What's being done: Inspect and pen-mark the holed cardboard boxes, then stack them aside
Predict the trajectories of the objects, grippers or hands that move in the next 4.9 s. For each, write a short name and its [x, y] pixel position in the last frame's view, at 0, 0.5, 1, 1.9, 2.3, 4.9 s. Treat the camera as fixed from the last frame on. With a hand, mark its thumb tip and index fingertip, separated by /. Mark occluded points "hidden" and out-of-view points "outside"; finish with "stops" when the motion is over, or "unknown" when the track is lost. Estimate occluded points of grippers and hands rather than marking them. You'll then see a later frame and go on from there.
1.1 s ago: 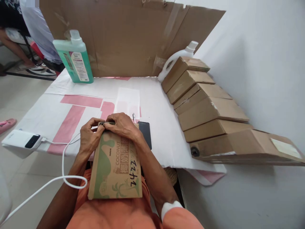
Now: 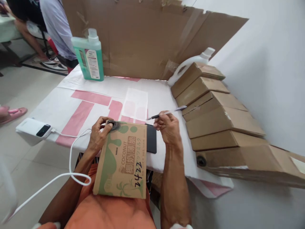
green-printed coconut cardboard box: [122, 159] [122, 165] [122, 166] [122, 160] [122, 160] [108, 170]
black and clear pen: [167, 113] [141, 126] [137, 128] [140, 113] [136, 116] [136, 116]
black smartphone: [151, 138] [151, 138] [151, 138] [151, 138] [151, 138] [111, 145]
left hand: [112, 124]/[112, 122] [117, 136]/[117, 122] [118, 136]/[117, 122] [114, 132]/[112, 121] [113, 133]/[111, 121] [110, 133]/[109, 122]
right hand: [154, 115]/[155, 118] [125, 125]/[126, 124] [122, 126]/[122, 127] [135, 119]/[139, 120] [138, 121]/[141, 122] [132, 135]/[112, 140]

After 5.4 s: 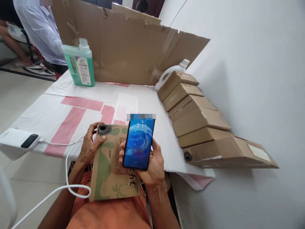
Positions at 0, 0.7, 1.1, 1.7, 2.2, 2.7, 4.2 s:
green-printed coconut cardboard box: [113, 163] [124, 161] [123, 159] [114, 160] [115, 143] [98, 101] hidden
black smartphone: [139, 142] [159, 141] [149, 140] stops
left hand: [105, 135]/[102, 125] [105, 133]/[101, 123] [104, 133]/[101, 123] [94, 130]/[100, 124] [85, 132]/[94, 128] [91, 122]/[85, 119] unknown
right hand: [149, 136]/[127, 139] [166, 137]/[150, 136] [155, 136]/[151, 139] [138, 165]/[140, 148] [142, 144]/[136, 143] unknown

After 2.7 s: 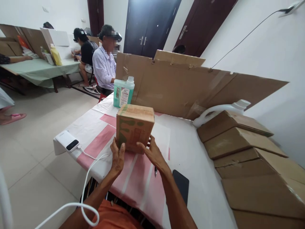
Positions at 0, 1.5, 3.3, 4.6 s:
green-printed coconut cardboard box: [135, 129] hidden [118, 100] [118, 100]
narrow brown box with hole and white label: outside outside [137, 151] [138, 151]

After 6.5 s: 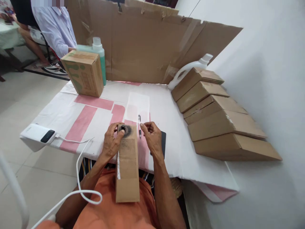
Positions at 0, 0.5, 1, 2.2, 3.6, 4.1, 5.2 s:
narrow brown box with hole and white label: [127, 162] [130, 169] [126, 165] [130, 165] [128, 162] [128, 162] hidden
black and clear pen: [140, 126] [140, 126] [140, 126] [151, 135] [141, 129] stops
black smartphone: [163, 144] [163, 144] [163, 144] [163, 144] [163, 144] [159, 141] [130, 138]
left hand: [123, 130]/[124, 125] [128, 132]/[130, 127] [121, 128]/[124, 126] [134, 142]/[129, 125] [129, 139]/[123, 123] [129, 139]/[122, 123] unknown
right hand: [141, 123]/[142, 127] [131, 130]/[131, 131] [144, 131]/[146, 136] [132, 130]/[130, 132] [142, 132]/[146, 132] [152, 142]/[156, 143] [143, 133]/[128, 133]

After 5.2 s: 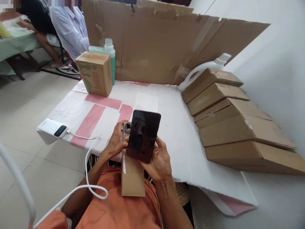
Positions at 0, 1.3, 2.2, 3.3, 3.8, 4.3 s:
narrow brown box with hole and white label: hidden [133, 165] [136, 158] [136, 126] [118, 97] [93, 90]
black smartphone: [143, 135] [148, 139] [165, 145] stops
right hand: [153, 133]/[136, 132] [157, 133]/[140, 137] [176, 141]/[171, 150] unknown

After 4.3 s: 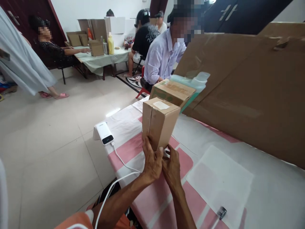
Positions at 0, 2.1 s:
narrow brown box with hole and white label: [160, 123] [184, 149]
left hand: [161, 145]/[147, 134] outside/[227, 169]

